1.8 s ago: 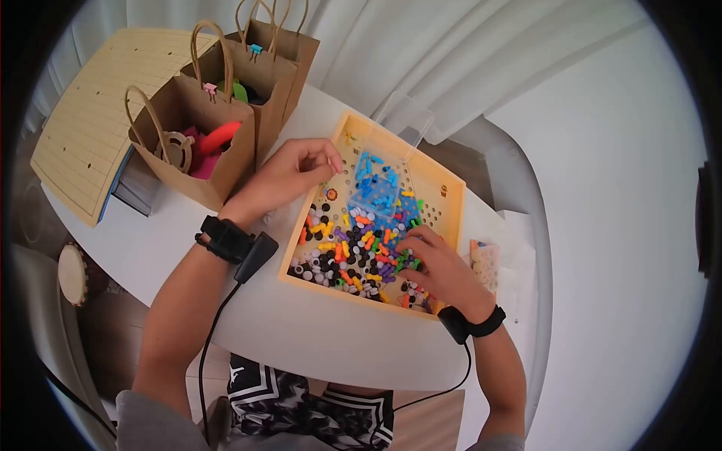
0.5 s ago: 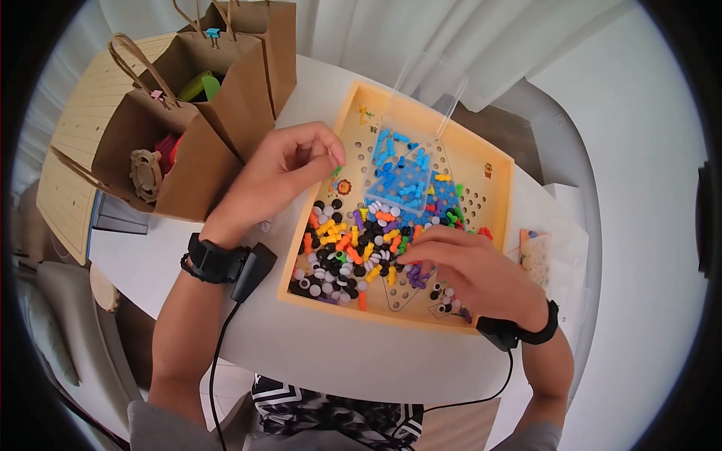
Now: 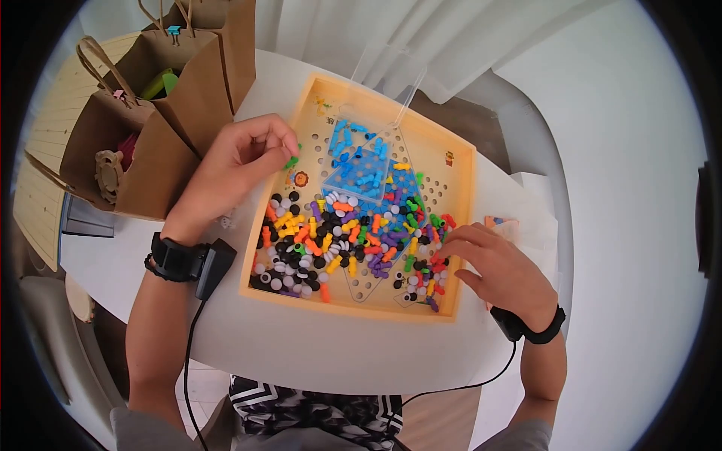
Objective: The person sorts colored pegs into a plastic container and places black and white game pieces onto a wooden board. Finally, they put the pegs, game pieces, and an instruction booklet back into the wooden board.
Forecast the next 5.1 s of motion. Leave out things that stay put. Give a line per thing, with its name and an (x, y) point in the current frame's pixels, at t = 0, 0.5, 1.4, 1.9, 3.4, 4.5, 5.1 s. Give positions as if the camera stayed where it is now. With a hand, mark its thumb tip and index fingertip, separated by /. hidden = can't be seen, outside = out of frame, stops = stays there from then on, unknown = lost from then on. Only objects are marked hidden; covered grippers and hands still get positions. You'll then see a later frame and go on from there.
small bunch of yellow pegs: (290, 225) (290, 225) (290, 225) (290, 225) (299, 216) (306, 233) (308, 226)
left hand: (295, 150)/(290, 161) (290, 153)/(289, 160) (292, 154)/(295, 158) (296, 164)/(301, 170) (310, 226)/(320, 219) (302, 243)/(314, 230) (303, 239)/(311, 225)
right hand: (462, 273)/(446, 256) (463, 236)/(448, 210) (489, 251)/(495, 260) (482, 253)/(485, 258) (482, 250)/(482, 257) stops

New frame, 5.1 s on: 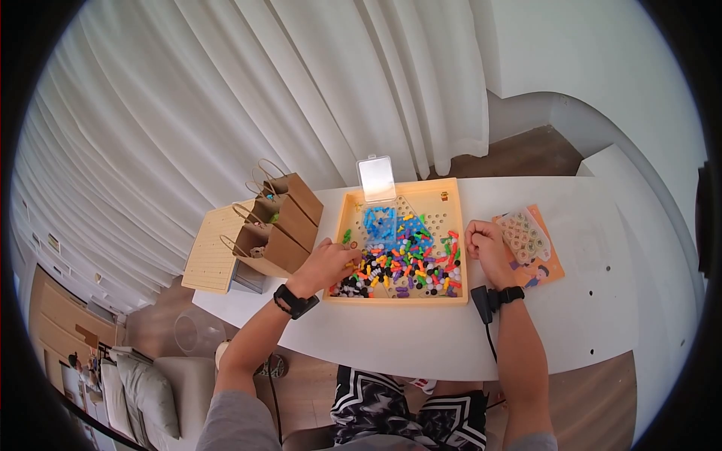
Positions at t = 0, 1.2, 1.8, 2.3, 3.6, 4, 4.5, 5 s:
small bunch of yellow pegs: (354, 263) (388, 222) stops
left hand: (352, 269)/(355, 262) (364, 225)/(363, 220) (349, 269)/(350, 265) (360, 264)/(364, 259) (372, 259)/(371, 255) (382, 260)/(380, 253) (381, 255)/(378, 245) (382, 254)/(380, 246)

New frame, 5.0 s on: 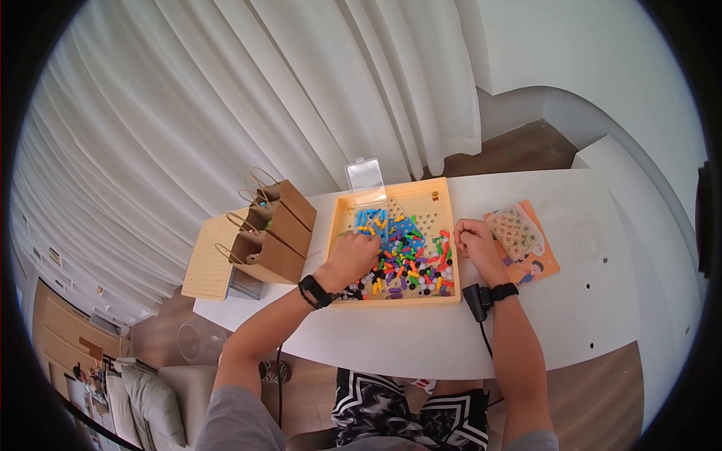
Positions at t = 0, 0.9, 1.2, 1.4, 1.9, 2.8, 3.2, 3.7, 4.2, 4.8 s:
yellow peg: hidden hidden hidden hidden hidden hidden (413, 273) (413, 273) (410, 267) (405, 255)
left hand: (375, 256)/(372, 248) (362, 226)/(361, 222) (383, 224)/(385, 217) (391, 230)/(391, 224) (399, 215)/(399, 215) (328, 221)/(328, 220) (328, 236)/(331, 236) stops
right hand: (461, 238)/(459, 244) (461, 238)/(459, 243) (461, 238)/(458, 243) (460, 239)/(459, 243) (460, 238)/(458, 244) (461, 238)/(459, 244) (462, 240)/(459, 243) (407, 269)/(400, 266) (404, 271)/(402, 266) (397, 260)/(399, 253)

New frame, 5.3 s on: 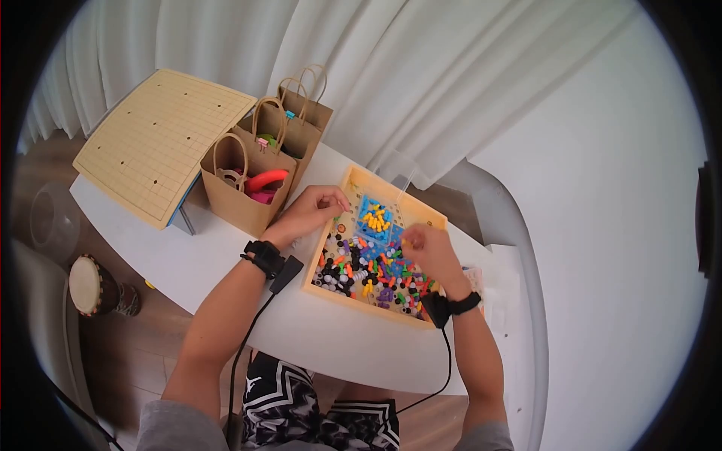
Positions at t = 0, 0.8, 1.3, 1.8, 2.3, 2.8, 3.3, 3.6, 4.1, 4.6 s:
yellow peg: hidden (391, 263) (378, 274) (386, 271) hidden hidden hidden hidden hidden hidden
right hand: (404, 248)/(405, 240) (393, 265)/(395, 260) (382, 279)/(381, 271) (384, 275)/(386, 270) (399, 230)/(400, 222) (370, 297)/(370, 283) (374, 289)/(375, 283) (396, 230)/(395, 222) (354, 249)/(347, 240) (359, 249)/(359, 241)

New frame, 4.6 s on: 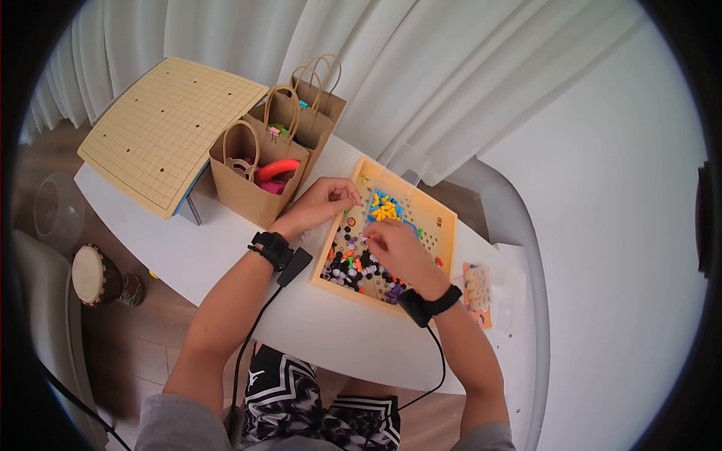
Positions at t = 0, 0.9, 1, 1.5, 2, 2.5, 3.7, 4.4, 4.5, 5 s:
small bunch of orange pegs: hidden (347, 253) (347, 253) (347, 253) (347, 253) (347, 253) (355, 253) (345, 247) (352, 241) (386, 212)
left hand: (354, 205)/(355, 207) (354, 201)/(356, 205) (354, 202)/(356, 206) (355, 204)/(356, 207) (355, 202)/(357, 206) (355, 203)/(354, 209) (370, 247)/(380, 243) (360, 252)/(361, 245) (354, 253)/(355, 245) (390, 224)/(388, 214)
right hand: (370, 244)/(369, 235) (434, 303)/(431, 298) (432, 307)/(430, 302) (428, 270)/(428, 268) (458, 250)/(452, 248) (464, 268)/(460, 268) stops

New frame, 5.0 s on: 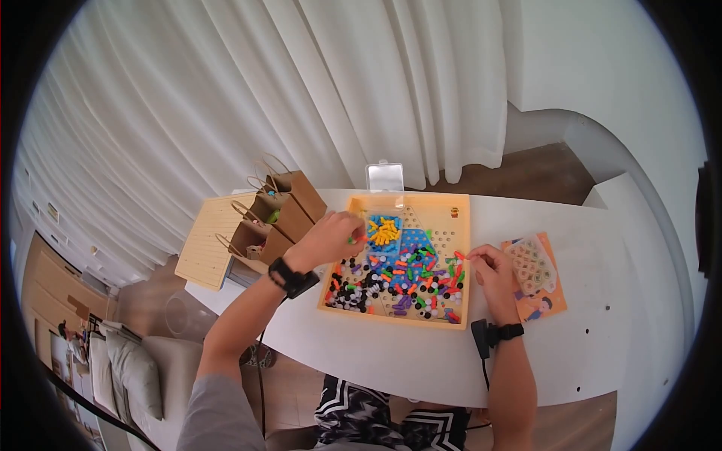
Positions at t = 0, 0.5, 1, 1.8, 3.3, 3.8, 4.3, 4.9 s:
small bunch of orange pegs: (363, 236) (383, 236) hidden hidden hidden hidden hidden hidden
left hand: (362, 245)/(358, 237) (335, 280)/(340, 274) (338, 275)/(343, 269) (344, 266)/(347, 264) (374, 264)/(381, 259) (368, 263)/(375, 259) (360, 267)/(371, 261) (368, 265)/(368, 260)

